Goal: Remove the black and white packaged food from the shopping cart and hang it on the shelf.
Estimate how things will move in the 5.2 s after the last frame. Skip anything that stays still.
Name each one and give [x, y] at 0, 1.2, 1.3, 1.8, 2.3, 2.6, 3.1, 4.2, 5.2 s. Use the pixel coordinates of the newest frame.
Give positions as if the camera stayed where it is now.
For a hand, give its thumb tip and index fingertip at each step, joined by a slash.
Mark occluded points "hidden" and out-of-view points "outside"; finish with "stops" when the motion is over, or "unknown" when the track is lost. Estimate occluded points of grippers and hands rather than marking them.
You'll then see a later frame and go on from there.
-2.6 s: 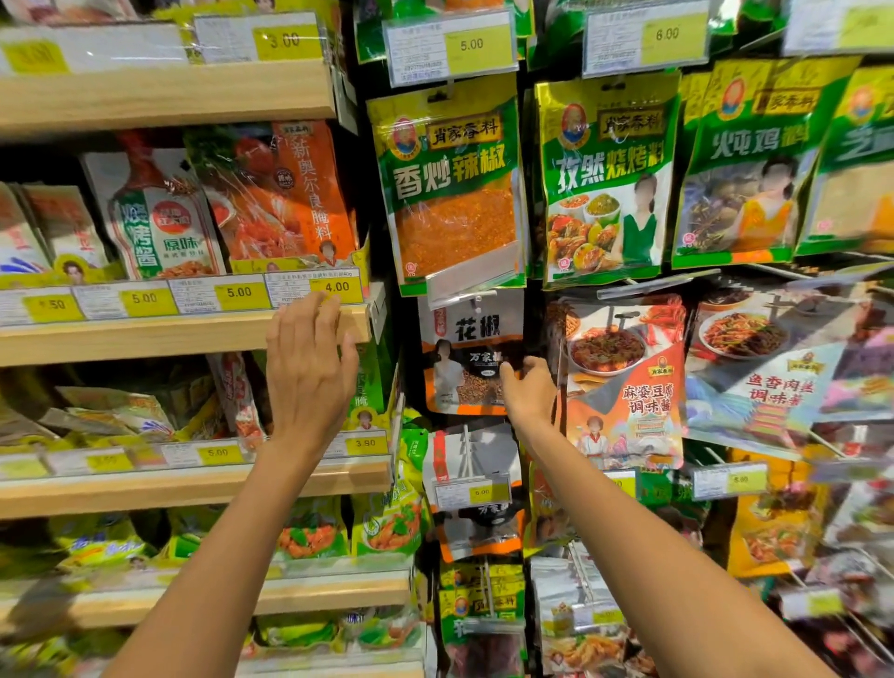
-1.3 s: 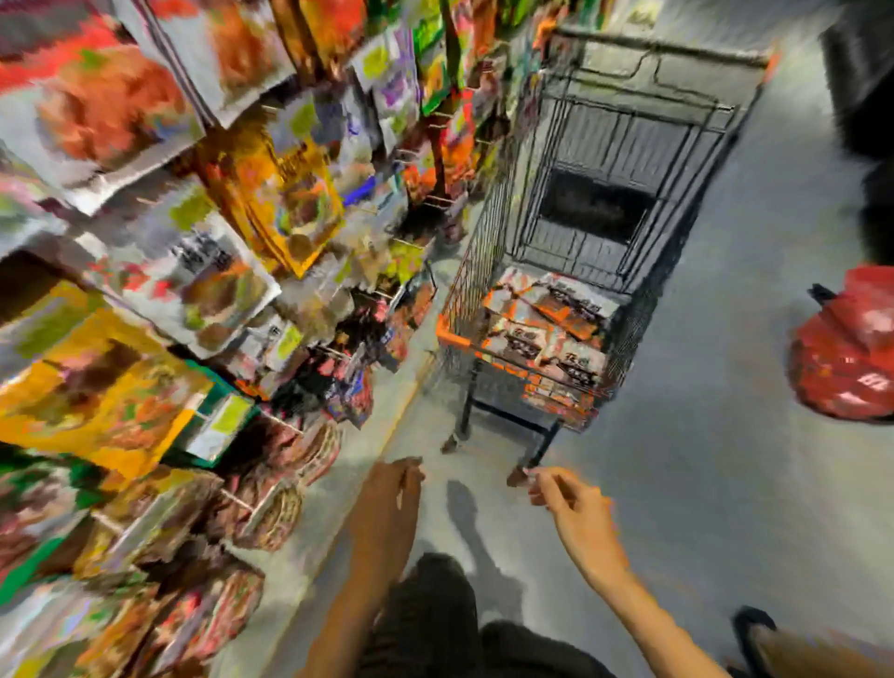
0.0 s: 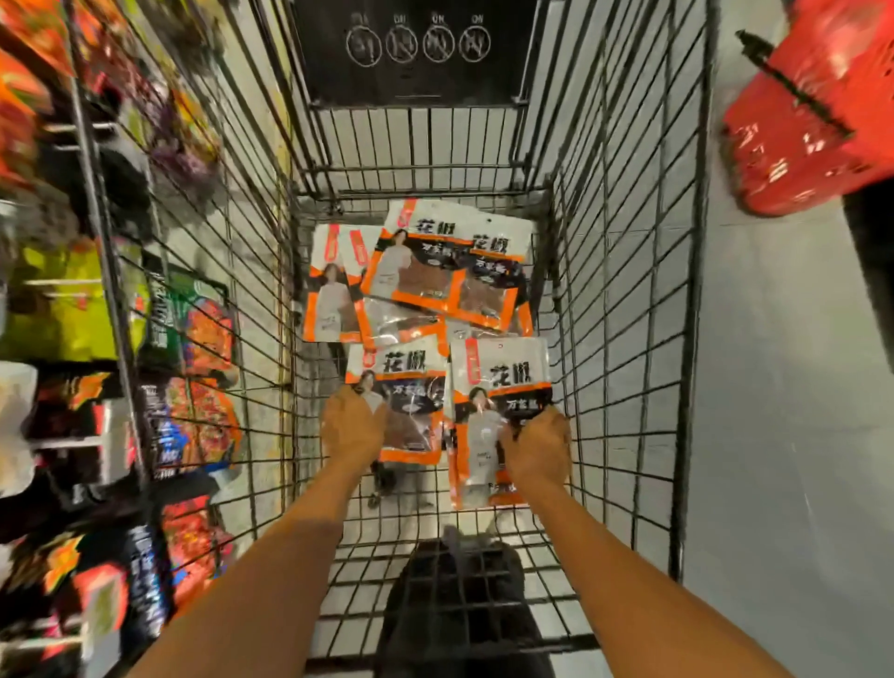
black, white and orange peppercorn packet: [500, 412] [517, 409] [524, 406] hidden hidden hidden hidden hidden hidden
black, white and orange peppercorn packet: [398, 398] [365, 417] [342, 417] hidden hidden hidden hidden hidden hidden
left hand: [384, 403]/[350, 395] [372, 423]/[351, 409] [348, 411]/[309, 409] unknown
right hand: [503, 423]/[549, 411] [528, 421]/[539, 411] [535, 413]/[542, 408] unknown

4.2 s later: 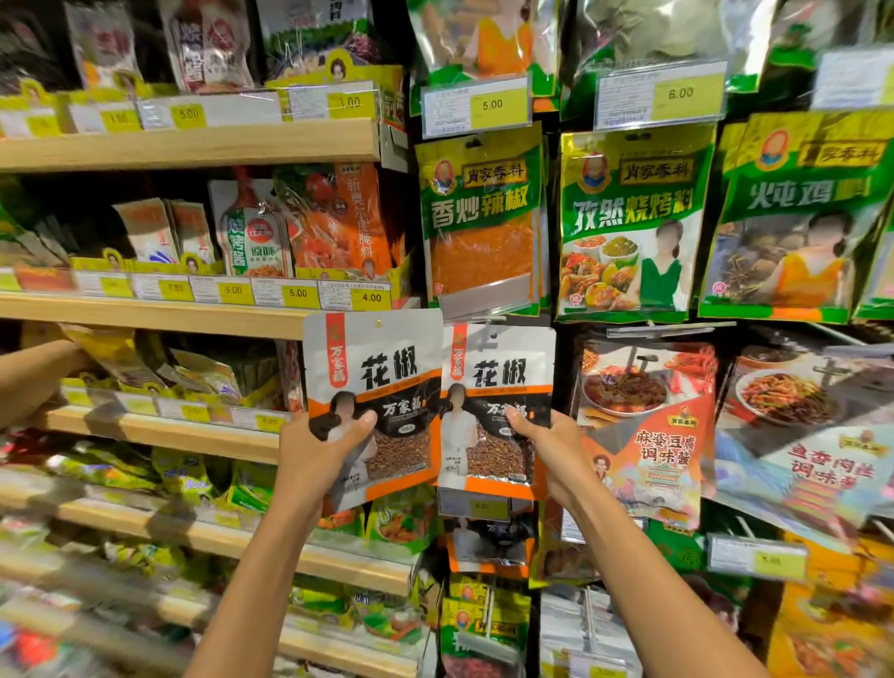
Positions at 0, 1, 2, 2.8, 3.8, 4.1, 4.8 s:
black, white and orange peppercorn packet: [494, 408] [512, 381] hidden hidden hidden hidden hidden
black, white and orange peppercorn packet: [374, 405] [421, 437] [467, 400] [482, 376] hidden hidden hidden
left hand: [372, 409]/[322, 438] [410, 447]/[363, 468] [383, 324]/[379, 310] [381, 331]/[377, 312] outside outside outside
right hand: [504, 408]/[504, 402] [510, 418]/[504, 415] [522, 397]/[515, 410] [520, 370]/[538, 389] outside unknown

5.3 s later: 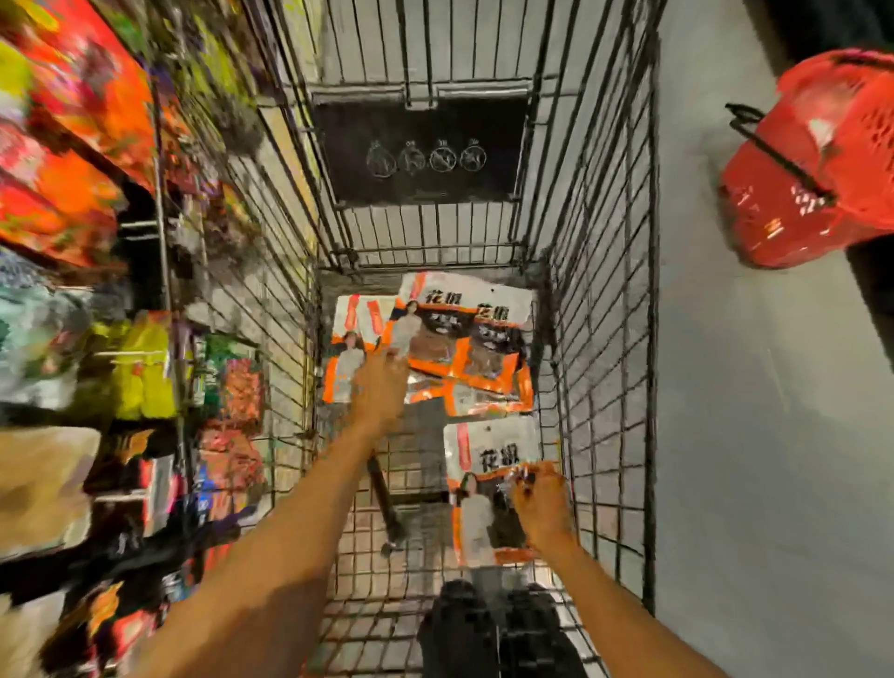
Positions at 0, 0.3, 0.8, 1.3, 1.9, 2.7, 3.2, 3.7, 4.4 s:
black, white and orange peppercorn packet: [430, 323] [435, 324] [414, 340] [409, 380] [273, 488] hidden hidden hidden hidden
left hand: [403, 359]/[399, 362] [420, 336]/[385, 324] [418, 358]/[380, 347] [407, 393]/[375, 370] [247, 531]/[206, 497] unknown
right hand: [512, 474]/[521, 477] [499, 481]/[528, 465] [502, 485]/[541, 465] [508, 490]/[519, 483] [477, 486]/[496, 472] unknown

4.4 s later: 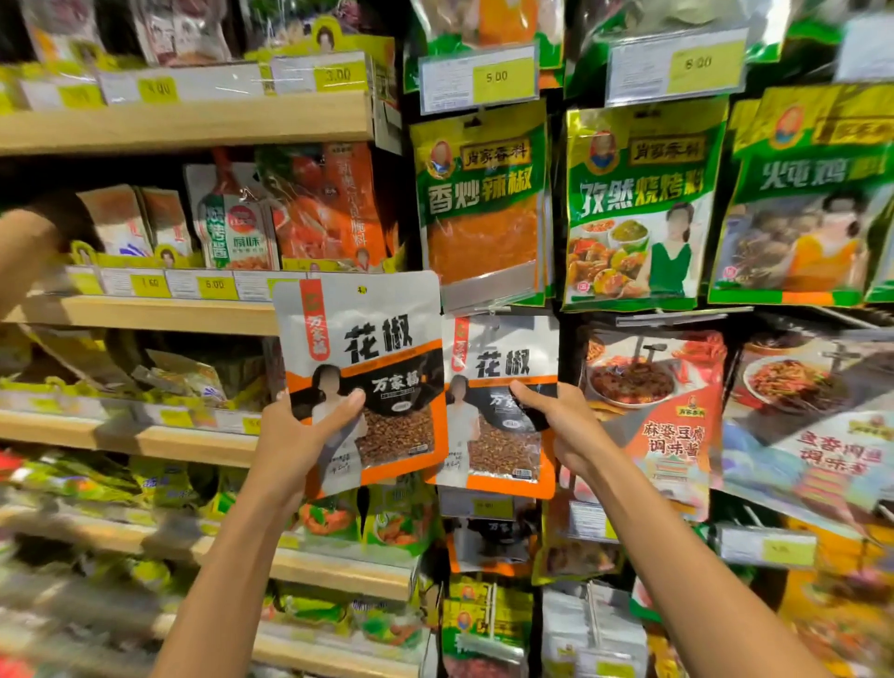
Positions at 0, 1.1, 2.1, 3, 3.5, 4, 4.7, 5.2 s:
black, white and orange peppercorn packet: [494, 404] [486, 329] hidden hidden hidden hidden hidden hidden
black, white and orange peppercorn packet: [363, 382] [453, 444] [481, 395] [485, 367] [515, 384] stops
left hand: [364, 395]/[345, 377] [460, 447]/[443, 455] [371, 319]/[368, 300] [374, 335]/[372, 306] [647, 571]/[655, 577] outside outside outside
right hand: [507, 383]/[511, 394] [499, 409]/[497, 425] [521, 368]/[529, 394] [527, 364]/[554, 362] outside outside unknown

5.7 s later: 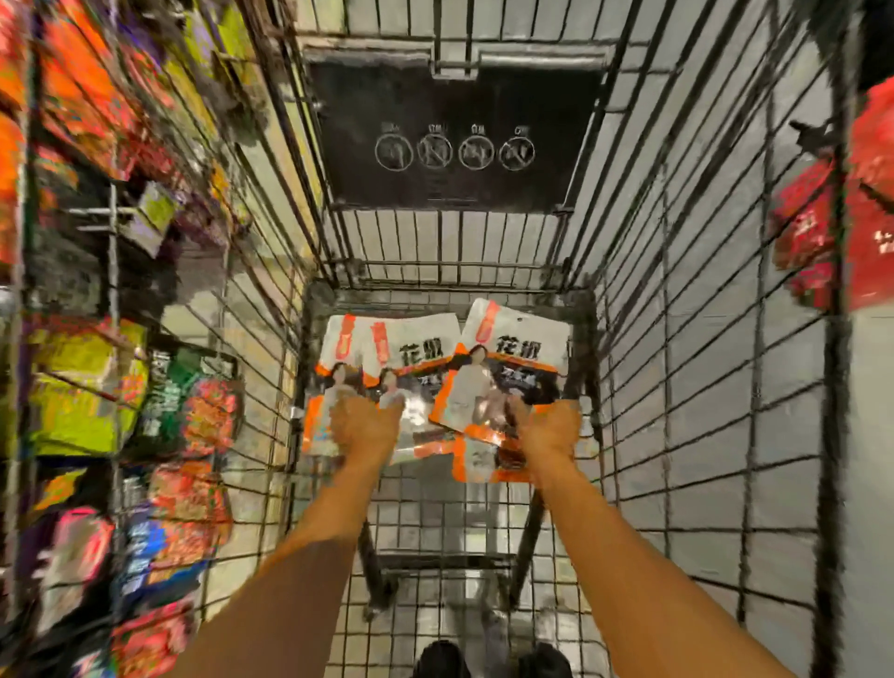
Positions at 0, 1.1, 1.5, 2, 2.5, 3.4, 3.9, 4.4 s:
black, white and orange peppercorn packet: [503, 375] [592, 418] hidden hidden hidden hidden hidden hidden
black, white and orange peppercorn packet: [412, 384] [237, 432] hidden hidden hidden hidden hidden hidden
left hand: [400, 397]/[372, 409] [227, 440]/[214, 437] unknown
right hand: [510, 395]/[540, 401] [578, 475]/[599, 477] unknown

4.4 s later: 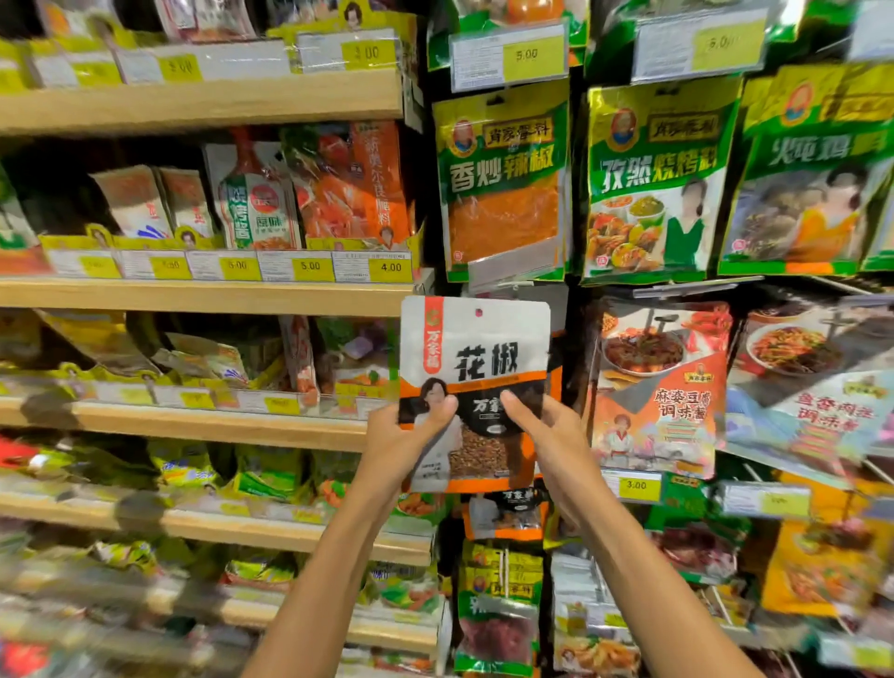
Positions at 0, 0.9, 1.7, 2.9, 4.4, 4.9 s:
black, white and orange peppercorn packet: [472, 394] [516, 380] [513, 364] hidden hidden hidden
left hand: [453, 397]/[428, 428] [389, 299]/[385, 280] [388, 303]/[383, 279] outside outside outside
right hand: [502, 393]/[494, 395] [539, 372]/[533, 378] [535, 359]/[531, 370] outside outside outside

